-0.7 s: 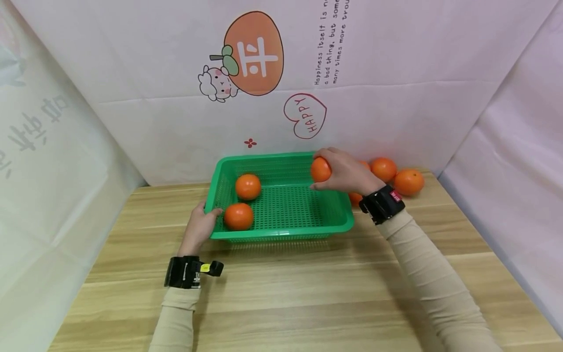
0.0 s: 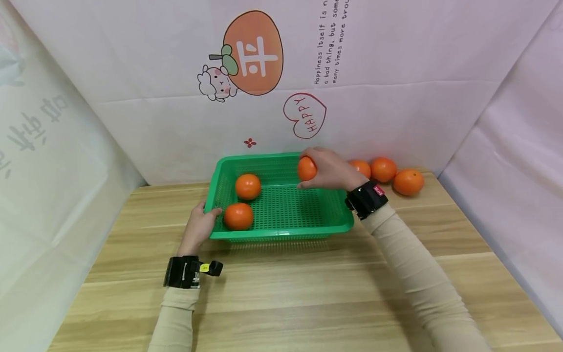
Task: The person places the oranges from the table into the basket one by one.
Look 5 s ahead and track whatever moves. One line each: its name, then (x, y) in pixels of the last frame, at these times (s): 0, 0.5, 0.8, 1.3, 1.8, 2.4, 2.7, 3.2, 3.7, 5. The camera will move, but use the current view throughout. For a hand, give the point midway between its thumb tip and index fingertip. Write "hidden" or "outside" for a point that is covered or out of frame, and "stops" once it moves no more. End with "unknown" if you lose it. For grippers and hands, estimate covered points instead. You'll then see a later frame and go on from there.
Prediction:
orange: (309, 169) (300, 172) (291, 173) (281, 177) (275, 180) (274, 183) (275, 184) (276, 187) (274, 187) (290, 201)
right hand: (304, 174) (295, 176) (288, 179) (278, 182) (275, 186) (272, 189) (273, 190) (273, 192) (270, 191) (283, 179)

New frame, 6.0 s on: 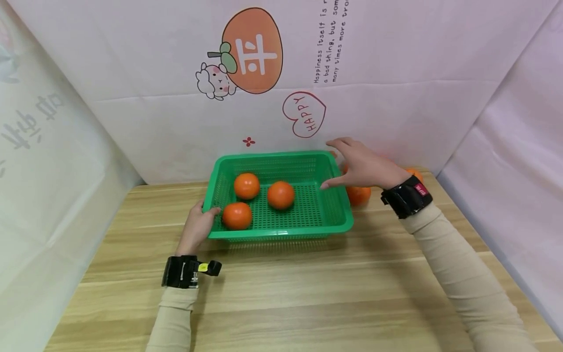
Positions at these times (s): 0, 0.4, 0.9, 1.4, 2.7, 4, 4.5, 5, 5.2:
orange: (410, 178) (410, 178) (410, 178) (410, 178) (410, 178) (408, 179) (408, 175) (407, 170) (405, 166)
right hand: (329, 165) (351, 158) (377, 156) (396, 156) (399, 177) (401, 180) (406, 178) (393, 172) (395, 170)

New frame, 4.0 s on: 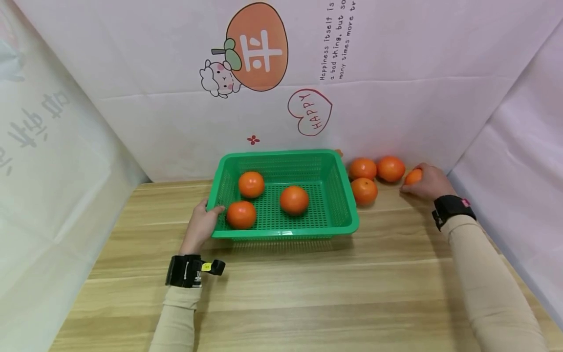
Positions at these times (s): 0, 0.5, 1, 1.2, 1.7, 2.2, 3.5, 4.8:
orange: (418, 179) (418, 175) (417, 169) (415, 165) (405, 159) (394, 157) (347, 161) (294, 187)
right hand: (409, 179) (413, 178) (401, 171) (403, 170) (394, 169) (389, 158) (341, 164) (290, 192)

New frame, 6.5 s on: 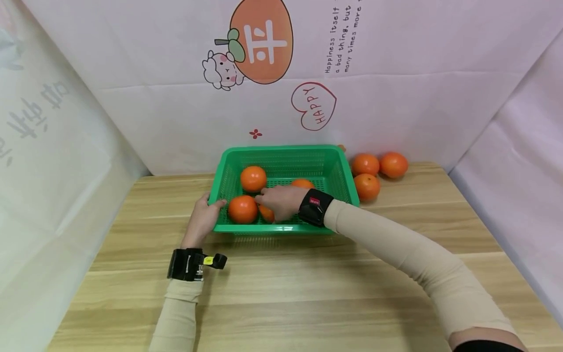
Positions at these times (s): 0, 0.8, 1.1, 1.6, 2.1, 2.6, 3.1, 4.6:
right hand: (271, 212) (269, 213) (268, 214) (271, 215) (271, 212) (271, 208) (275, 201) (308, 173)

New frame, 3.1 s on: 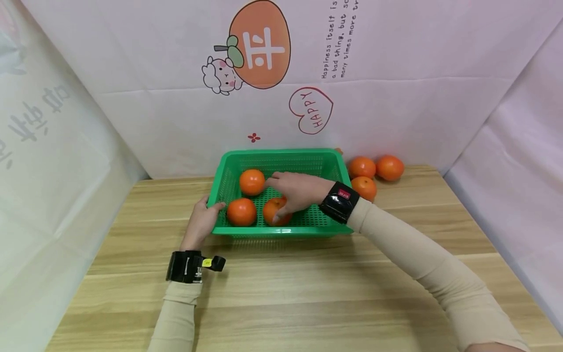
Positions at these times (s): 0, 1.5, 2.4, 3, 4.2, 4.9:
right hand: (273, 203) (306, 175) (352, 155) (374, 153) (390, 164) (389, 164)

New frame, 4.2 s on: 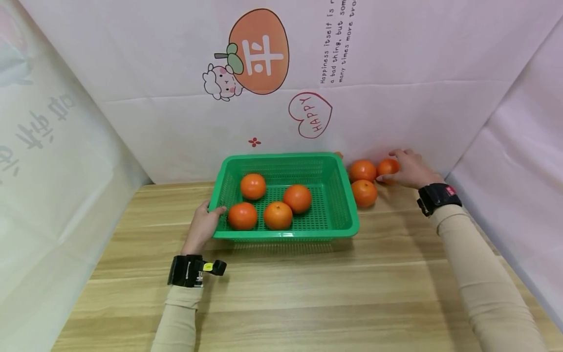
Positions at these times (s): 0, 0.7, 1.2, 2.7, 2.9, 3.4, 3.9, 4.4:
orange: (389, 170) (389, 168) (391, 172) (391, 162) (388, 159) (369, 154) (348, 159) (329, 163)
right hand: (389, 167) (389, 167) (388, 175) (389, 165) (385, 161) (366, 156) (346, 161) (326, 166)

